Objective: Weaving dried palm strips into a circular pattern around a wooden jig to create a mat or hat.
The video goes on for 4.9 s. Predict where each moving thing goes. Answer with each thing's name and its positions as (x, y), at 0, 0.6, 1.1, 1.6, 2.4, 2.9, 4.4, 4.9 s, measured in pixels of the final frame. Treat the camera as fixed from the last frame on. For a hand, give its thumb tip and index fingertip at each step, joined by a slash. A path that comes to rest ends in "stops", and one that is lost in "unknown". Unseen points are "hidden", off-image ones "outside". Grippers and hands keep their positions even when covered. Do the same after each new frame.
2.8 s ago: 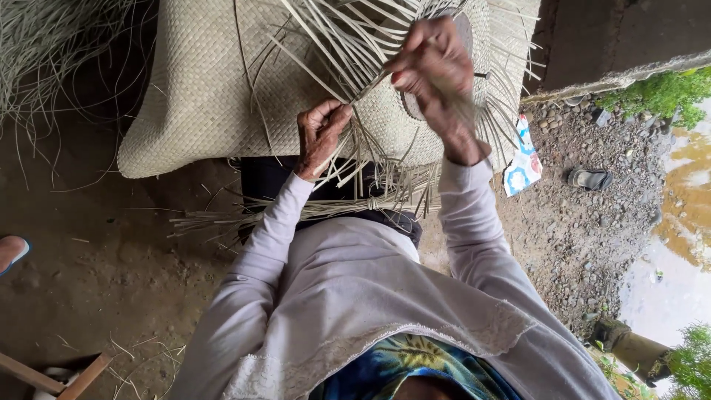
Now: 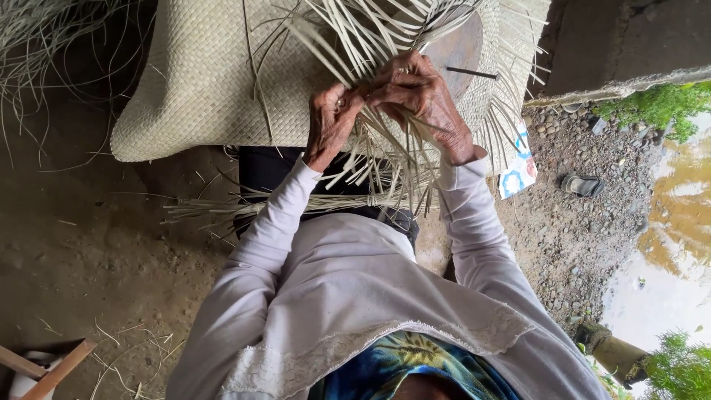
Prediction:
left hand: (361, 91)/(362, 102) (366, 94)/(363, 100) (374, 92)/(370, 88) (369, 91)/(361, 96) (355, 88)/(372, 93) (378, 84)/(374, 88) (366, 78)/(369, 83) (368, 93)/(361, 98)
right hand: (379, 105)/(374, 96) (398, 92)/(379, 69) (356, 79)/(363, 71) (365, 83)/(370, 79) (385, 58)/(380, 63) (398, 108)/(382, 84) (408, 102)/(424, 81) (401, 63)/(408, 52)

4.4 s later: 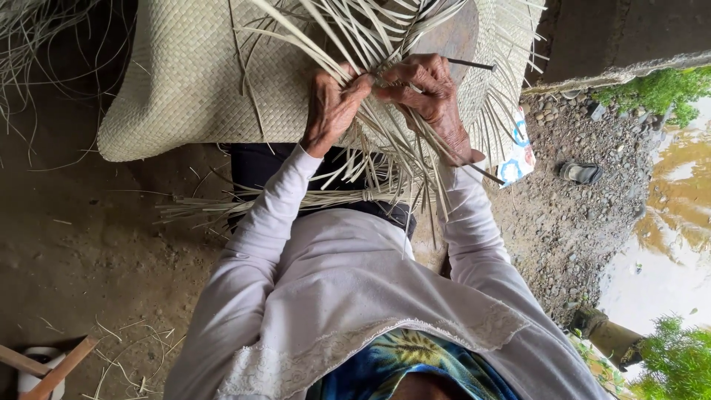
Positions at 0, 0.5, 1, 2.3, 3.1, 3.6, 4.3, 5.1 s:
left hand: (357, 76)/(360, 81) (360, 89)/(353, 95) (357, 83)/(361, 80) (355, 81)/(361, 70) (358, 77)/(370, 72) (371, 72)/(350, 73) (378, 69)/(377, 72) (348, 47)/(385, 61)
right hand: (400, 103)/(416, 82) (392, 62)/(399, 50) (385, 95)/(381, 83) (382, 71)/(386, 64) (380, 45)/(379, 35) (373, 51)/(387, 42) (401, 40)/(400, 52) (395, 32)/(396, 41)

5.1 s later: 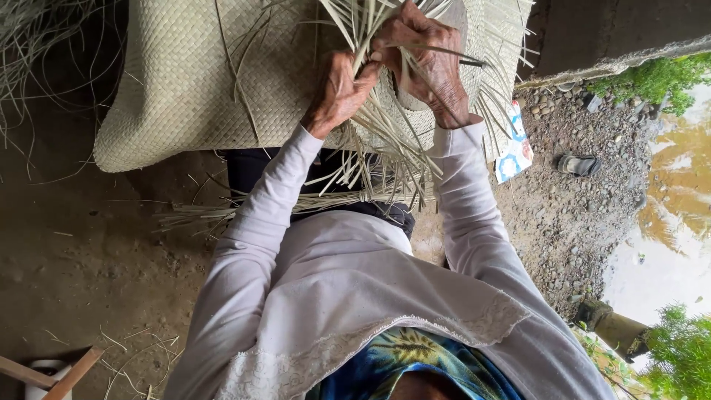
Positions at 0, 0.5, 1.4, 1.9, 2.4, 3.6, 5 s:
left hand: (336, 49)/(373, 63) (383, 63)/(355, 60) (364, 59)/(364, 56) (375, 69)/(347, 59) (384, 63)/(361, 49) (339, 42)/(374, 35) (345, 32)/(375, 38)
right hand: (378, 33)/(381, 42) (388, 57)/(395, 46) (389, 70)/(399, 67) (377, 60)/(387, 61) (382, 33)/(386, 40) (380, 31)/(393, 32) (411, 47)/(414, 49)

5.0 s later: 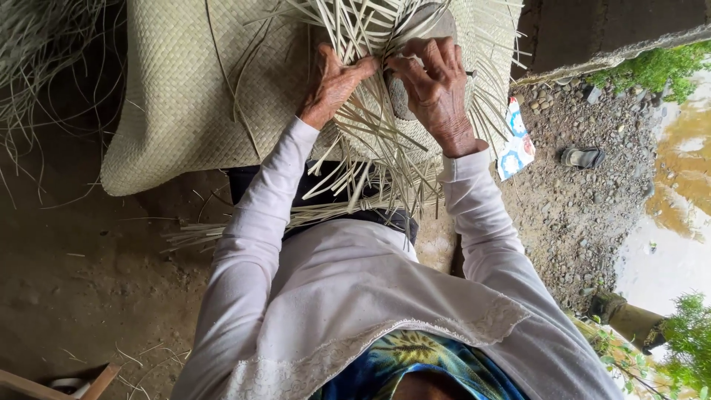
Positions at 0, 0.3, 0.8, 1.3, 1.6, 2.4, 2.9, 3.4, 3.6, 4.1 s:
circular palm weaving with loose strips: (375, 87) (381, 90) (386, 95) (386, 89) (384, 89) (388, 91) (380, 110) stops
left hand: (332, 45)/(362, 48) (334, 48)/(380, 63) (317, 69)/(381, 70) (338, 55)/(393, 62) (376, 91)/(382, 80) (341, 86)/(331, 84) (339, 118)/(336, 121) (344, 119)/(342, 119) (344, 119)/(343, 126) (342, 116)/(339, 127)
right hand: (393, 59)/(397, 61) (393, 75)/(410, 68) (371, 12)/(382, 18) (401, 42)/(394, 48) (389, 73)/(388, 51) (327, 152)/(331, 150) (316, 171)/(309, 167) (410, 93)/(401, 75) (375, 100)/(359, 88) (372, 86)/(386, 77)

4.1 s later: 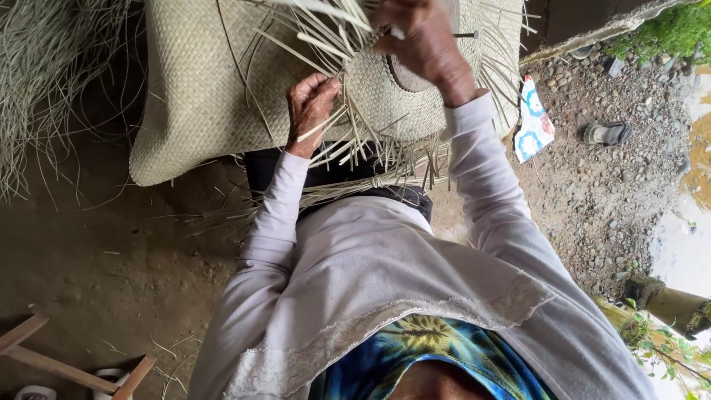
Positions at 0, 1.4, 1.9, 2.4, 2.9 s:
circular palm weaving with loose strips: (375, 76) (367, 85) stops
left hand: (338, 81)/(336, 93) (305, 90)/(327, 74) (342, 82)/(338, 74) (342, 78)/(344, 79) (341, 73)/(339, 80)
right hand: (365, 48)/(378, 36) (336, 79)/(343, 79) (328, 61)/(352, 55) (343, 77)/(340, 84) (332, 60)/(336, 49)

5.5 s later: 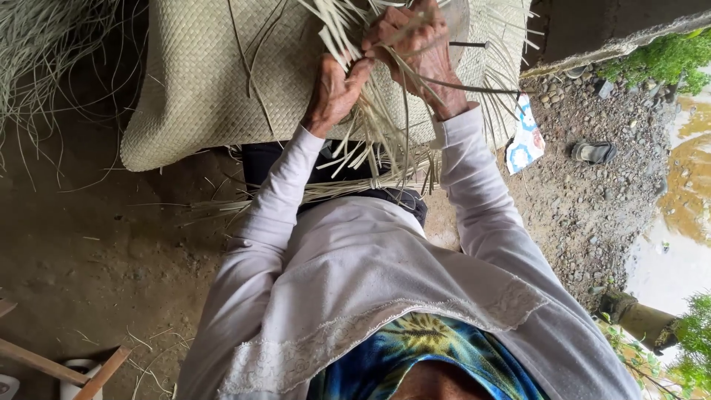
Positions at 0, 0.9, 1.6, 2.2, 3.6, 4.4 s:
left hand: (340, 60)/(343, 57) (356, 68)/(370, 56) (380, 63)/(363, 46) (377, 52)/(361, 44) (395, 43)/(361, 32) (386, 38)/(351, 13)
right hand: (362, 47)/(369, 44) (375, 34)/(393, 42) (373, 31)/(391, 32) (381, 33)/(387, 35) (395, 47)/(410, 42) (402, 36)/outside

